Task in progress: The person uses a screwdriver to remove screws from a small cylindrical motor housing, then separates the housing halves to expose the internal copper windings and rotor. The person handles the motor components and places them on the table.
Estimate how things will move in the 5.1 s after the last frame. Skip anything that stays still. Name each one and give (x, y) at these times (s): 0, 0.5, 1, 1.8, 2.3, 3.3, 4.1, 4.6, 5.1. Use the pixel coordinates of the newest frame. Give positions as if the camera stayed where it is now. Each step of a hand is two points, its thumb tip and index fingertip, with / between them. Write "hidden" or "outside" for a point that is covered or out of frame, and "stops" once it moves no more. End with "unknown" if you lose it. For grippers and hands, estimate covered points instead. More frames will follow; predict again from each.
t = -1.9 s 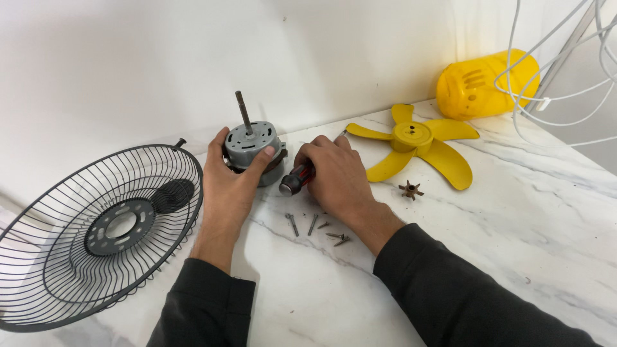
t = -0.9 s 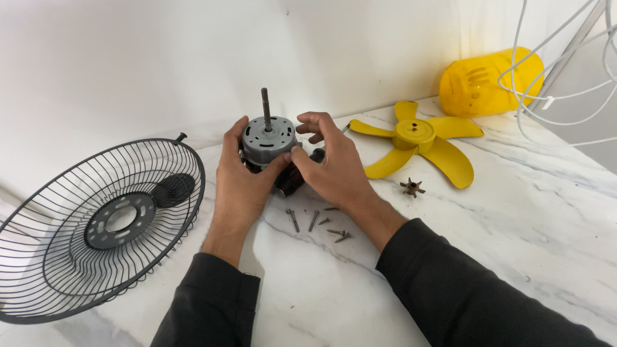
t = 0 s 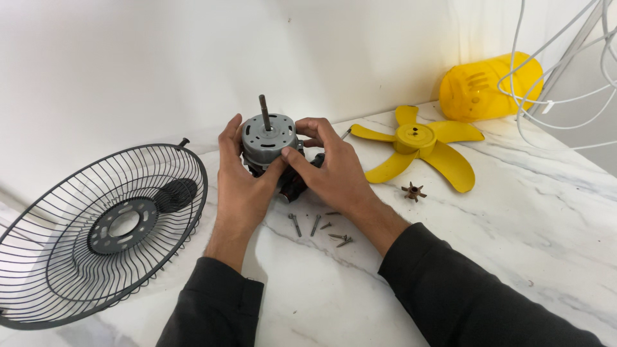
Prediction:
silver vented motor cover: (269, 137) (269, 135) (267, 136) (277, 138) (275, 133) (262, 129) (275, 130) stops
stator with copper windings: (262, 168) (262, 167) (267, 167) (279, 172) (280, 170) (275, 164) (282, 165) stops
left hand: (286, 158)/(237, 116) (278, 155)/(227, 110) (282, 153)/(232, 120) (288, 150)/(229, 107) (284, 144)/(224, 105) (267, 135)/(230, 119) (278, 139)/(248, 113) (281, 144)/(230, 103) (275, 139)/(214, 100)
right hand: (285, 152)/(297, 127) (282, 152)/(295, 112) (288, 154)/(300, 112) (277, 158)/(303, 105) (277, 157)/(301, 104) (271, 158)/(301, 100) (270, 163)/(299, 105) (267, 164)/(301, 97) (270, 162)/(299, 106)

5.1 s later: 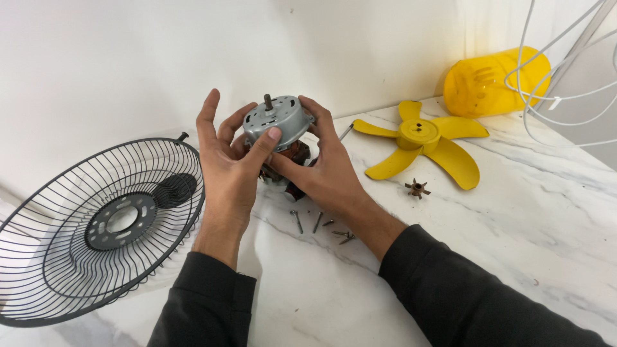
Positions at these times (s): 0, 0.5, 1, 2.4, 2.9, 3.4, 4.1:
silver vented motor cover: (277, 121) (269, 124) (266, 119) (274, 110) (276, 105) (268, 110) (264, 109)
left hand: (276, 134)/(214, 95) (268, 130)/(211, 94) (257, 123)/(214, 98) (265, 124)/(231, 95) (281, 133)/(232, 90) (269, 125)/(224, 92) (271, 124)/(219, 90)
right hand: (271, 159)/(301, 101) (271, 157)/(296, 105) (269, 149)/(298, 93) (284, 130)/(320, 72) (283, 117)/(316, 71) (284, 119)/(304, 77) (273, 132)/(304, 73)

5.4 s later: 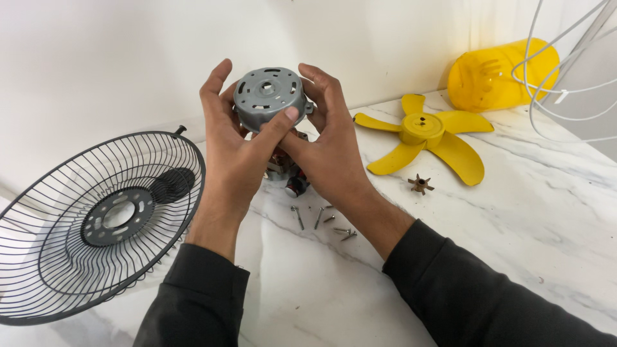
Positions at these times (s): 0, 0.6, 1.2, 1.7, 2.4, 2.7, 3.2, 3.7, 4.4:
silver vented motor cover: (270, 97) (271, 96) (269, 96) (265, 98) (276, 92) (275, 91) (279, 93) stops
right hand: (270, 129)/(300, 66) (270, 130)/(304, 71) (266, 131)/(296, 68) (268, 132)/(296, 75) (274, 127)/(304, 76) (277, 125)/(304, 81) (281, 127)/(304, 78) (279, 126)/(308, 76) (279, 124)/(307, 71)

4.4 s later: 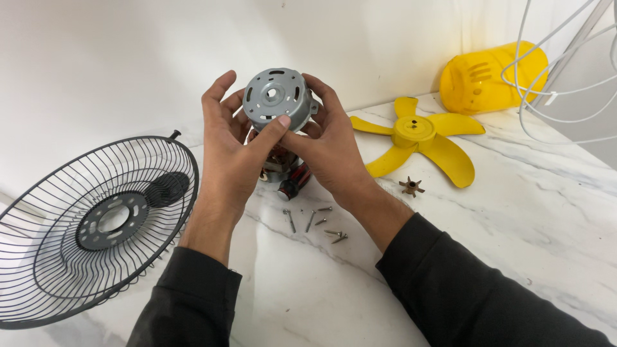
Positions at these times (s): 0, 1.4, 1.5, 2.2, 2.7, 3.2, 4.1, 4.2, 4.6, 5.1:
silver vented motor cover: (278, 99) (277, 99) (270, 99) (289, 109) (296, 92) (328, 116) (329, 125) (327, 122) (319, 135) (318, 139)
left hand: (284, 122)/(231, 75) (260, 134)/(226, 74) (258, 130)/(224, 79) (263, 116)/(231, 65) (267, 109)/(255, 86) (256, 104)/(266, 100) (238, 99)/(254, 105) (239, 99)/(255, 105) (241, 98)/(254, 104) (256, 111)/(254, 112)
right hand: (275, 131)/(303, 79) (271, 124)/(306, 89) (271, 121)/(301, 91) (269, 136)/(296, 85) (309, 90)/(318, 91) (305, 128)/(334, 111) (310, 141)/(329, 123) (307, 138)/(327, 118) (306, 142)/(322, 127) (293, 139)/(305, 126)

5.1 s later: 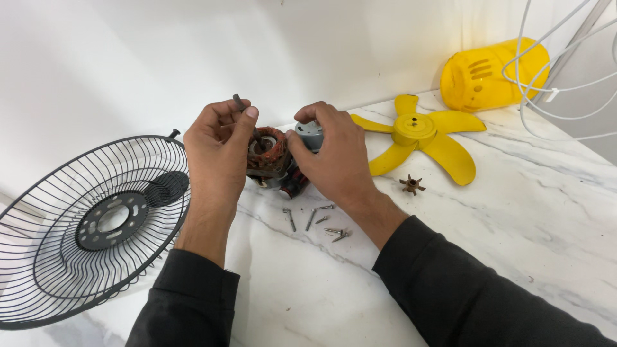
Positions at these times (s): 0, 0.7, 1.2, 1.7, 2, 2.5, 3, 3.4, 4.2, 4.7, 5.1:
red and black screwdriver: (300, 179) (300, 179) (299, 171) (303, 170) (304, 173) (304, 166) (288, 149) (274, 111) (307, 100) (351, 89) (354, 97)
silver vented motor cover: (311, 136) (301, 128) stops
motor housing half with rotor and shaft: (272, 178) (272, 177) (273, 171) (273, 171) (273, 174) (270, 170) stops
left hand: (252, 108)/(250, 109) (257, 118)/(253, 110) (275, 139)/(253, 124) (290, 167)/(251, 129) (289, 165)/(249, 127) (278, 159)/(247, 125) (266, 161)/(246, 127) (274, 158)/(245, 128) (291, 166)/(245, 124) (288, 169)/(233, 118) (294, 182)/(233, 119)
right hand: (290, 136)/(302, 123) (280, 161)/(286, 124) (318, 164)/(304, 162) (323, 171)/(309, 157) (319, 175)/(308, 154) (318, 177)/(300, 146) (295, 169)/(284, 148) (269, 131)/(277, 104) (291, 110)/(298, 104) (339, 82)/(334, 88) (347, 87)/(339, 98)

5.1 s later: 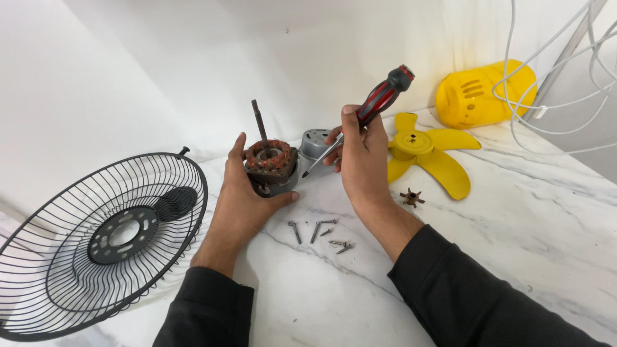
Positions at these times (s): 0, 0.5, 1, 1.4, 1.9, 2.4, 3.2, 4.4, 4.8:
red and black screwdriver: (359, 120) (358, 123) (350, 128) (327, 156) (317, 170) (315, 171) (316, 178) (321, 196) (321, 196)
stator with copper windings: (270, 161) (264, 160) (261, 161) (262, 163) (257, 160) (248, 152) (241, 135) (307, 117) (321, 110)
left hand: (298, 197)/(240, 137) (274, 186)/(229, 130) (277, 169)/(246, 152) (277, 171)/(244, 153) (271, 167)/(243, 149) (261, 153)/(237, 138) (255, 140)/(223, 119) (314, 187)/(256, 119) (286, 169)/(278, 157)
right hand: (348, 108)/(341, 117) (348, 109)/(341, 118) (340, 115)/(334, 128) (307, 157)/(323, 134) (303, 177)/(315, 153) (302, 180)/(312, 150) (291, 175)/(300, 157) (342, 113)/(310, 130) (356, 110)/(328, 125)

